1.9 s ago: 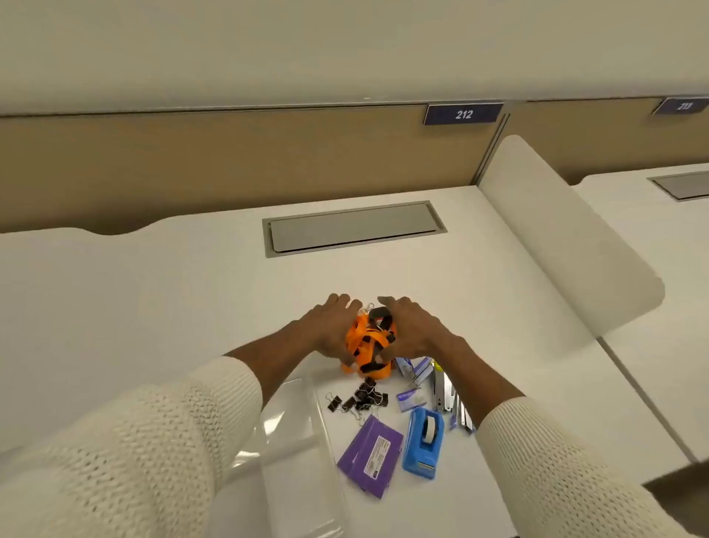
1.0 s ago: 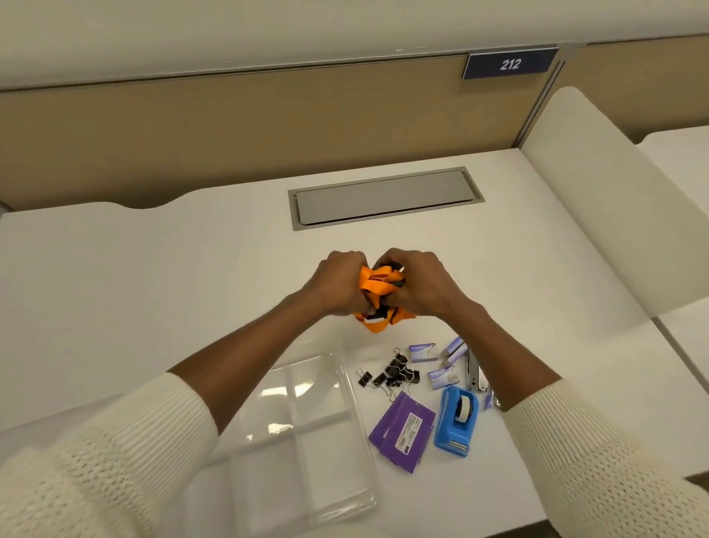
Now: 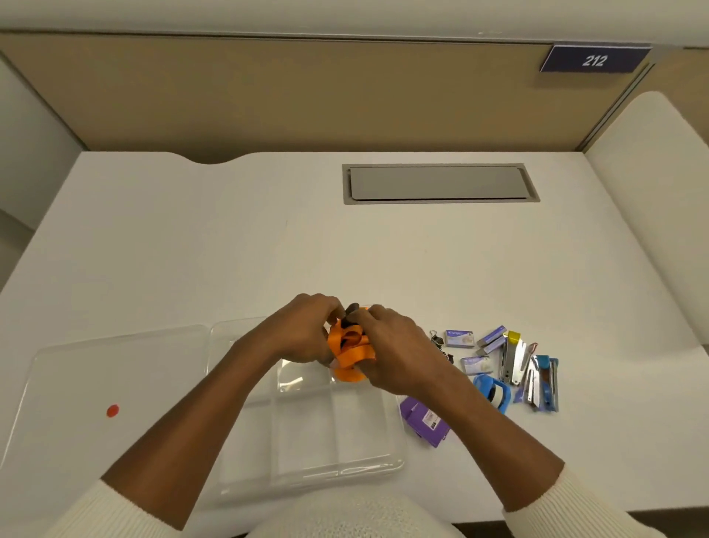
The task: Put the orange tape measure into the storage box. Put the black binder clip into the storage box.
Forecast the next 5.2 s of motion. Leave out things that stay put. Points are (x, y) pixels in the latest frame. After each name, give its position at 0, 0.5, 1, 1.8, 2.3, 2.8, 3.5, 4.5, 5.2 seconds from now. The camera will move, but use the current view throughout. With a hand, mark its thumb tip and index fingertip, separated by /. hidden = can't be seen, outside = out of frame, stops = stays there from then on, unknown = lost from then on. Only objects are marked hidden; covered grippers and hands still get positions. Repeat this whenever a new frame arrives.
bunch of black binder clips: (440, 345) (440, 345) (440, 345) (440, 345) (446, 355) (442, 341) (438, 342) (436, 342) (325, 325)
left hand: (337, 368)/(344, 317) (351, 347)/(352, 347) (353, 354)/(364, 326) (417, 344)/(407, 324) (431, 361)/(427, 335) (421, 345)/(422, 318) (422, 344)/(420, 335) (424, 349)/(422, 338) (305, 340)/(305, 327)
right hand: (359, 358)/(349, 315) (364, 351)/(357, 343) (368, 362)/(359, 364) (452, 356)/(436, 329) (436, 371)/(432, 338) (446, 359)/(438, 324) (435, 354)/(433, 332) (432, 357)/(433, 338) (323, 348)/(321, 332)

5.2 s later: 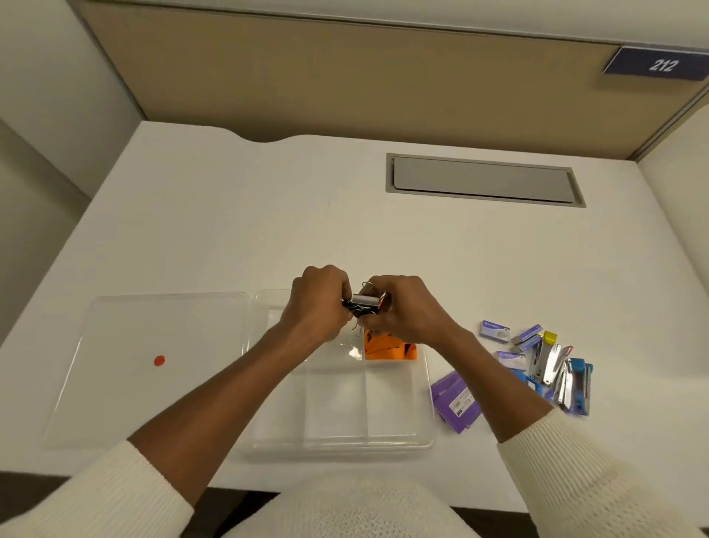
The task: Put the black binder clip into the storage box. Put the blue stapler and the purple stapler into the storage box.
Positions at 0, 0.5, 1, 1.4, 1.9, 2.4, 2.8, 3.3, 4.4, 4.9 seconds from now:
bunch of black binder clips: (363, 303) (345, 332) (365, 328) (338, 331) stops
small purple and white staple boxes: (527, 336) (527, 336) (527, 336) (527, 336) (522, 339) (530, 320) (533, 317) (535, 304) (417, 406) (401, 411)
small white and purple staple boxes: (511, 359) (511, 359) (511, 359) (511, 359) (511, 359) (506, 345) (499, 345) (495, 337) (397, 426) (393, 425)
left hand: (347, 313)/(348, 301) (332, 337)/(329, 329) (343, 327)/(349, 321) (477, 336)/(465, 320) (518, 367)/(508, 319) (506, 352)/(504, 321) (510, 358)/(503, 318) (512, 350)/(497, 317) (403, 420)/(400, 378) (475, 417)/(481, 376)
right hand: (364, 322)/(363, 307) (347, 334)/(343, 321) (389, 324)/(381, 305) (514, 343)/(507, 323) (530, 350)/(522, 327) (528, 323)/(528, 310) (526, 323)/(529, 308) (525, 314)/(532, 300) (405, 397)/(419, 378) (506, 412)/(532, 371)

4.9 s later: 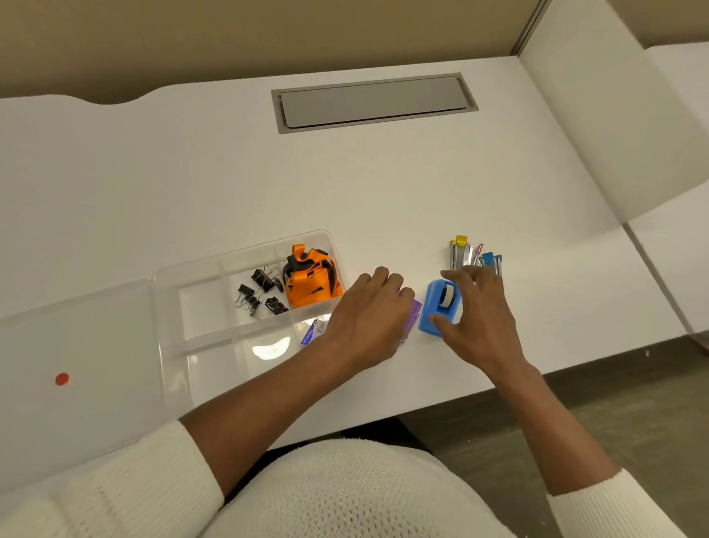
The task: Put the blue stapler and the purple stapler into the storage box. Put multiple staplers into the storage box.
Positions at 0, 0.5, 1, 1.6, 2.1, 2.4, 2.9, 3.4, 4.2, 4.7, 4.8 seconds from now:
flat purple card holders: (411, 317) (401, 334) (398, 328) (329, 308) (201, 375) (204, 382) (220, 380) (216, 377) (212, 372) stops
blue tape dispenser: (440, 307) (437, 307) (441, 310) (388, 278) (261, 350) (268, 362) stops
left hand: (402, 330)/(401, 292) (385, 334)/(413, 293) (378, 330)/(407, 292) (324, 352)/(315, 281) (222, 412)/(198, 338) (219, 413)/(200, 346) (222, 416)/(212, 349) (218, 415)/(210, 350) (433, 302)/(408, 276) (475, 264)/(452, 237) (481, 266)/(458, 236)
right hand: (430, 317)/(445, 274) (431, 333)/(441, 281) (433, 334)/(443, 283) (375, 309)/(385, 251) (253, 387)/(242, 317) (259, 397)/(247, 334) (255, 398)/(254, 342) (248, 393)/(248, 332) (466, 276)/(489, 253) (469, 284)/(498, 251) (481, 287)/(503, 258)

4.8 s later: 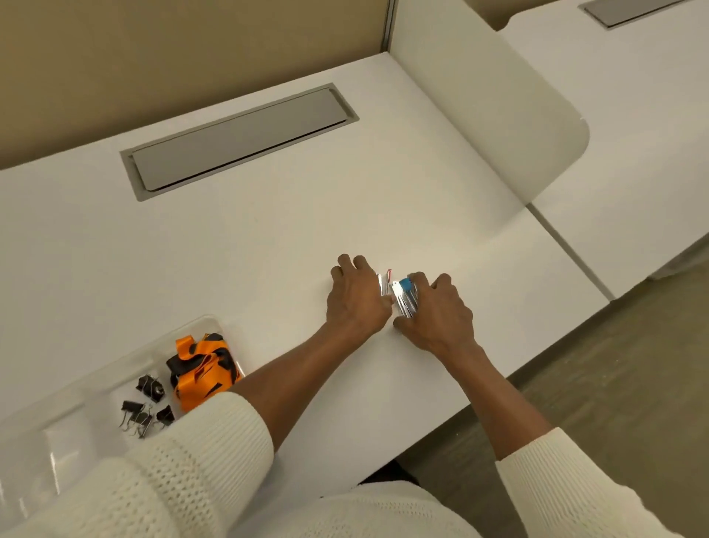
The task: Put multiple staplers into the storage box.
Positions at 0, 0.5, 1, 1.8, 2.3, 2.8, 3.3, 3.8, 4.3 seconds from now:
yellow and pink metal staplers: (383, 283) (386, 276) (353, 293) (32, 434) (44, 444) (55, 452) stops
blue and purple metal staplers: (405, 296) (408, 296) (388, 304) (64, 445) (106, 422) (96, 427) (40, 440) (45, 454) (62, 462)
left hand: (391, 298)/(360, 270) (381, 291)/(363, 270) (366, 309)/(349, 280) (50, 457)/(6, 420) (68, 471)/(35, 432) outside (0, 501)/outside (5, 496)/(1, 491) (6, 498)/outside
right hand: (398, 320)/(413, 281) (397, 315)/(414, 286) (382, 317)/(384, 293) (24, 482)/(27, 437) (67, 456)/(76, 414) (51, 466)/(66, 420) (2, 489)/(24, 420) (31, 481)/(28, 439) (52, 478)/(30, 440)

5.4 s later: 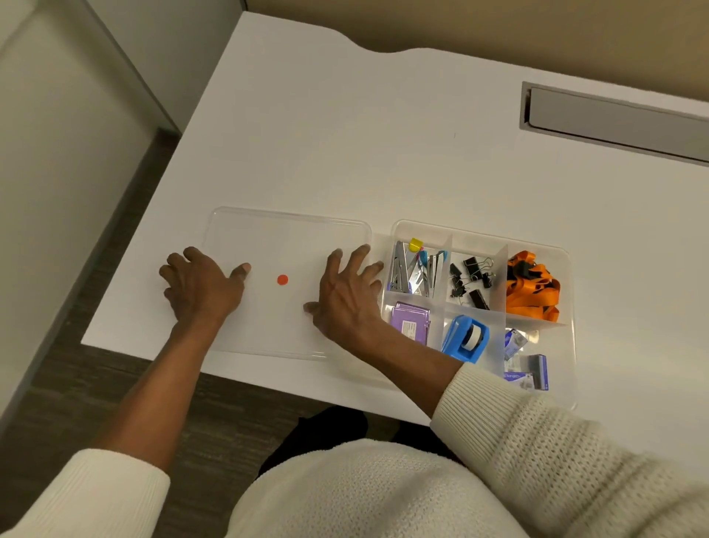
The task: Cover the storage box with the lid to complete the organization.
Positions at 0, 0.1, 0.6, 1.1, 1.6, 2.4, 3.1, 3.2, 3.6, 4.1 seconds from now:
clear plastic lid with red dot: (282, 280) (277, 280) (263, 263) (420, 272) (477, 302) (478, 310) stops
left hand: (249, 268)/(193, 262) (248, 266)/(199, 260) (226, 235)/(174, 241) (372, 252)/(324, 245) (438, 294)/(393, 265) (461, 325)/(392, 263) (465, 337)/(411, 259) (466, 332)/(413, 253) (461, 316)/(416, 233) (462, 314)/(420, 237)
right hand: (308, 303)/(341, 251) (295, 300)/(330, 254) (292, 267)/(329, 220) (466, 258)/(509, 228) (511, 308)/(550, 279) (525, 329)/(561, 291) (518, 329)/(559, 289) stops

